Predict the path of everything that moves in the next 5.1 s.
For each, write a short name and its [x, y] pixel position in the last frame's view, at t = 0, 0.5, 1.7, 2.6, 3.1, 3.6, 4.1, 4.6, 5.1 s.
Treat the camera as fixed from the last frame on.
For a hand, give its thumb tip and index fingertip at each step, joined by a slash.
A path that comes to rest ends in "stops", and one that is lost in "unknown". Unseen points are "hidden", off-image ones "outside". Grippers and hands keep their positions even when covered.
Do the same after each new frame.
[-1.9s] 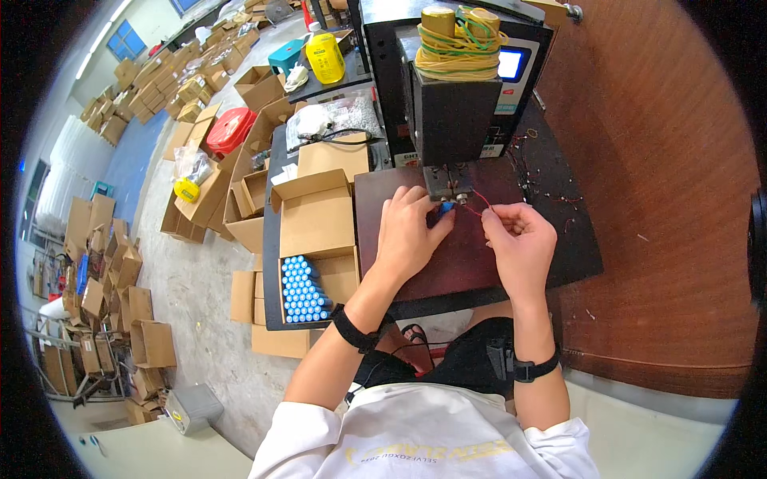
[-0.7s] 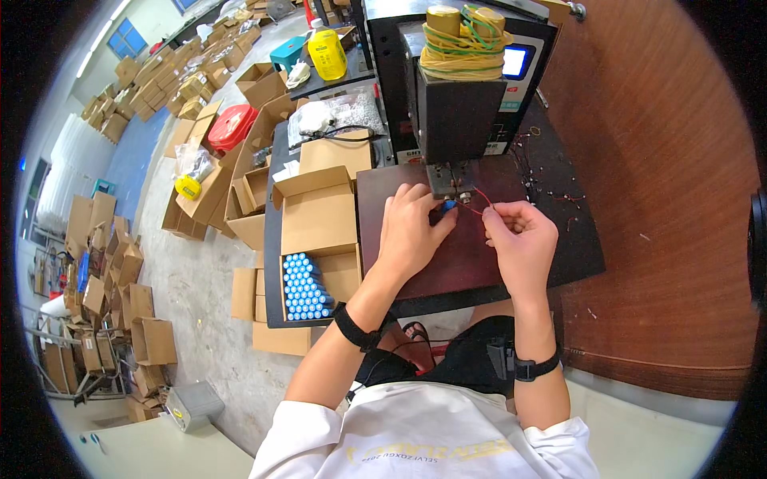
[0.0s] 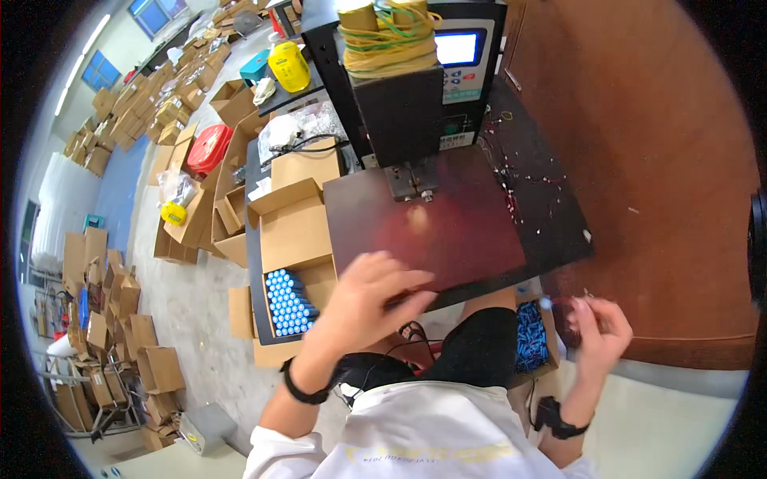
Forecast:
blue cylindrical battery: hidden hidden [414, 204] [418, 205] [420, 205] [419, 206] [437, 210] hidden hidden
red wire lead with connector: [529, 252] [565, 286] [475, 226] [476, 218] [441, 203] [439, 203] [452, 215] hidden hidden
left hand: [416, 291]/[419, 272] [320, 340]/[316, 322] [420, 214]/[397, 208] [424, 214]/[401, 211] [423, 215]/[414, 206] [426, 214]/[417, 207] [415, 225]/[414, 210] [398, 224]/[410, 210] [391, 223]/[396, 216]
right hand: [577, 305]/[579, 301] [573, 299]/[572, 300] [484, 237]/[489, 232] [489, 229]/[491, 226] [453, 208]/[456, 211] [451, 207]/[454, 210] [466, 226]/[471, 225] [583, 284]/[586, 288] [521, 217]/[526, 218]

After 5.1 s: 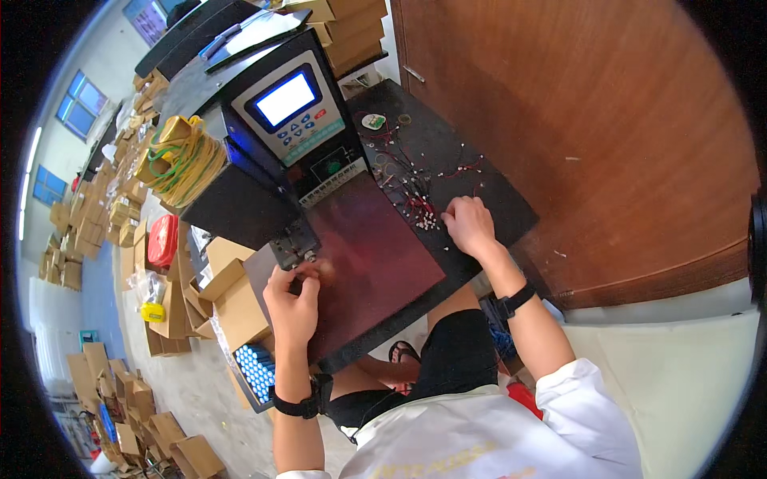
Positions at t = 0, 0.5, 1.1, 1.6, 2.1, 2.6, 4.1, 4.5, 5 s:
red wire lead with connector: hidden hidden hidden hidden hidden [435, 261] [375, 232] [360, 236] [343, 241]
red wire lead with connector: hidden hidden hidden hidden hidden hidden [391, 207] [373, 210] [352, 214]
left hand: [309, 279]/[311, 270] [306, 277]/[311, 268] [307, 276]/[311, 268] [306, 275]/[310, 267] [294, 292]/[300, 280] [268, 372]/[259, 364] [328, 264]/[315, 260] [328, 261]/[311, 258] [327, 265]/[316, 266]
right hand: [447, 215]/[453, 213] [484, 227]/[486, 225] [479, 185]/[478, 181] [473, 189]/[473, 187] [507, 200]/[507, 197] [454, 258]/[455, 247] [387, 228]/[388, 220] unknown

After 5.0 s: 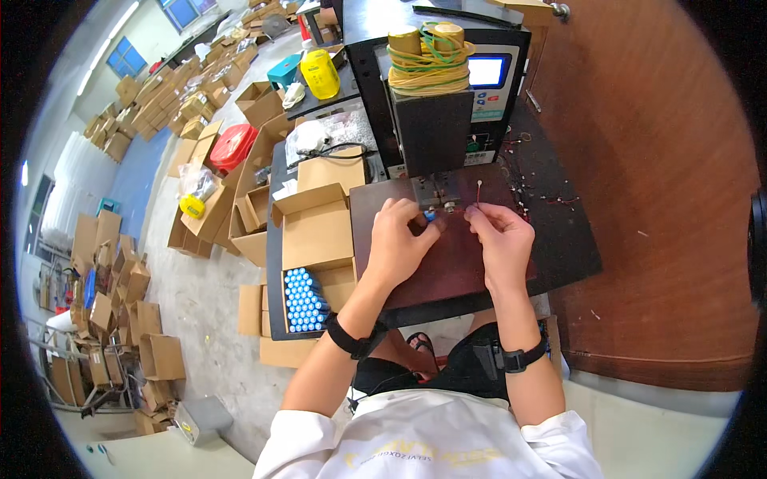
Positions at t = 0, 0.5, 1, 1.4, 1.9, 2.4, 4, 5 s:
blue cylindrical battery: [429, 216] [436, 214] [436, 216] [561, 291] hidden hidden hidden hidden
red wire lead with connector: [459, 212] [454, 209] [455, 211] [575, 303] hidden hidden hidden hidden
red wire lead with connector: [478, 193] [469, 189] [469, 191] [598, 289] [592, 313] [521, 250] [482, 235] [464, 223]
left hand: [435, 226]/[422, 223] [440, 226]/[431, 219] [440, 227]/[431, 219] [426, 233]/[435, 219] [338, 280]/[338, 272] [322, 299]/[317, 302] [435, 227]/[422, 219] [432, 228]/[415, 222]
right hand: [471, 211]/[472, 205] [464, 209]/[467, 203] [464, 211]/[466, 205] [583, 301]/[586, 294] [596, 320]/[593, 320] [531, 258]/[533, 262] [492, 243]/[495, 244] [475, 230]/[475, 234]

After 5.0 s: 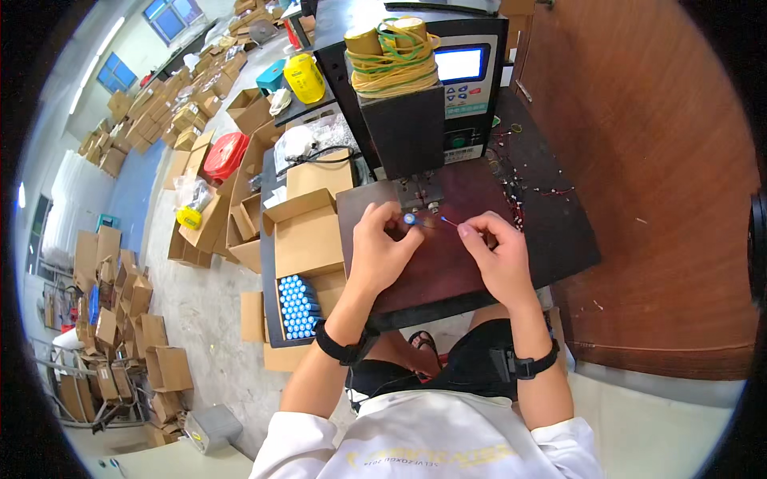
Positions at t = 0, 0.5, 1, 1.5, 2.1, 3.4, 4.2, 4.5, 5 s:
blue cylindrical battery: [410, 219] [422, 217] [421, 217] [576, 341] hidden hidden hidden hidden hidden
red wire lead with connector: [452, 223] [437, 217] [439, 221] hidden hidden hidden hidden hidden hidden
red wire lead with connector: hidden hidden hidden hidden [551, 195] [528, 190] [568, 181] [549, 275] [486, 305]
left hand: [420, 228]/[403, 224] [424, 227]/[411, 226] [424, 230]/[413, 227] [399, 235]/[411, 221] [396, 237]/[398, 232] [399, 236]/[400, 230] [407, 239]/[414, 231] [480, 297]/[484, 272] [475, 320]/[475, 311]
right hand: [464, 229]/[465, 233] [445, 222]/[447, 224] [447, 228]/[450, 229] [606, 310]/[609, 316] [566, 193]/[568, 187] [536, 192]/[538, 190] [576, 176]/[578, 174] [543, 276]/[548, 278] [499, 302]/[506, 303]

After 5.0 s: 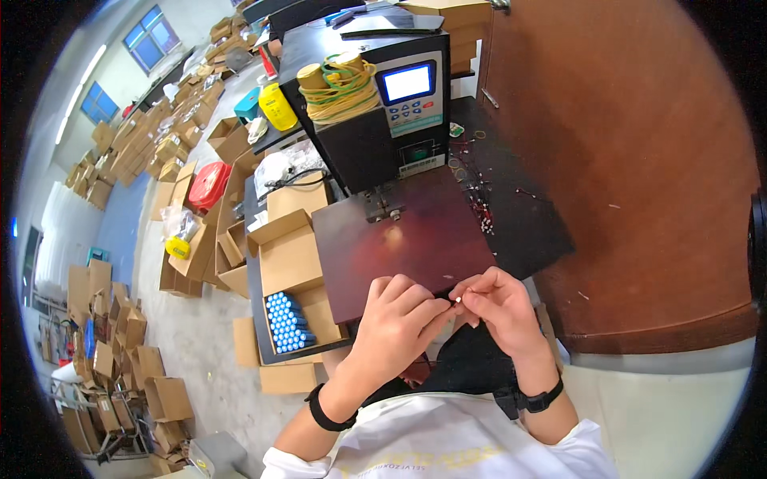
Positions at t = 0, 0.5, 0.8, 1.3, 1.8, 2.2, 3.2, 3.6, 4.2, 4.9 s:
blue cylindrical battery: hidden hidden hidden hidden hidden hidden [365, 240] [393, 225] [394, 223] [383, 230]
red wire lead with connector: [457, 301] [442, 304] [425, 306] [445, 228] [438, 229] [439, 229] [451, 216] [448, 202] [446, 201] [430, 220]
red wire lead with connector: hidden hidden hidden [459, 214] [449, 215] [452, 214] [461, 209] [456, 195] [452, 193] [448, 206]
left hand: [446, 316]/[444, 307] [431, 323]/[429, 315] [422, 324]/[417, 317] [294, 298]/[289, 294] [294, 308]/[292, 305] [293, 306]/[291, 303] [366, 251]/[359, 240] [393, 234]/[381, 220] [393, 234]/[382, 220] [391, 234]/[377, 233]
right hand: [467, 296]/[474, 296] [445, 313]/[447, 308] [435, 313]/[439, 306] [461, 225]/[463, 225] [454, 223]/[460, 220] [454, 232]/[459, 229] [468, 227]/[472, 224] [464, 214]/[467, 212] [461, 212]/[464, 209] [450, 217]/[455, 217]

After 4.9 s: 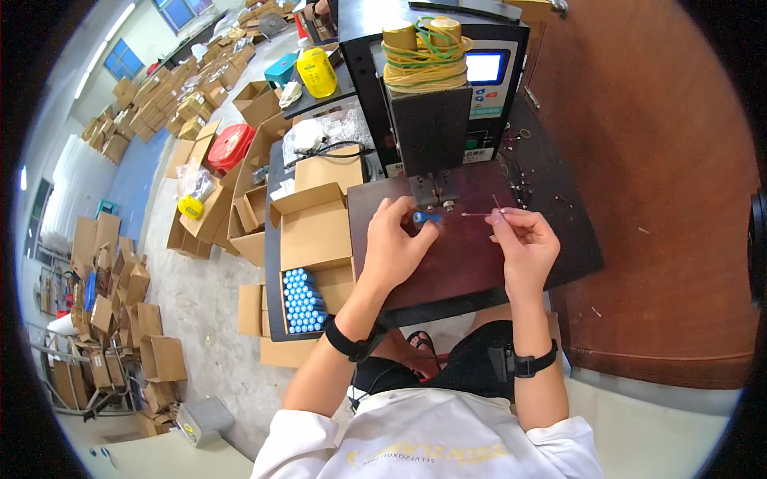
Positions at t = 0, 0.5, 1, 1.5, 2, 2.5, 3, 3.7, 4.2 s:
blue cylindrical battery: [425, 218] [436, 213] [436, 213] [436, 213] [436, 212] [562, 283] [573, 334] hidden hidden
red wire lead with connector: [476, 214] [458, 214] [456, 213] [455, 212] [455, 212] [581, 292] [580, 346] hidden hidden
red wire lead with connector: [497, 204] [478, 198] [478, 195] [477, 197] hidden hidden hidden [582, 310] [514, 259]
left hand: [434, 223]/[418, 220] [437, 224]/[431, 212] [441, 224]/[429, 223] [441, 223]/[429, 222] [440, 223]/[428, 219] [435, 235]/[438, 229] [325, 295]/[323, 289] [323, 312]/[317, 308] [369, 254]/[368, 241]
right hand: [498, 216]/[503, 216] [475, 214]/[481, 212] [476, 210]/[481, 210] [472, 209]/[477, 208] [471, 210]/[475, 209] [587, 294]/[590, 295] [584, 349]/[586, 352] [587, 315]/[585, 315] [525, 264]/[528, 267]

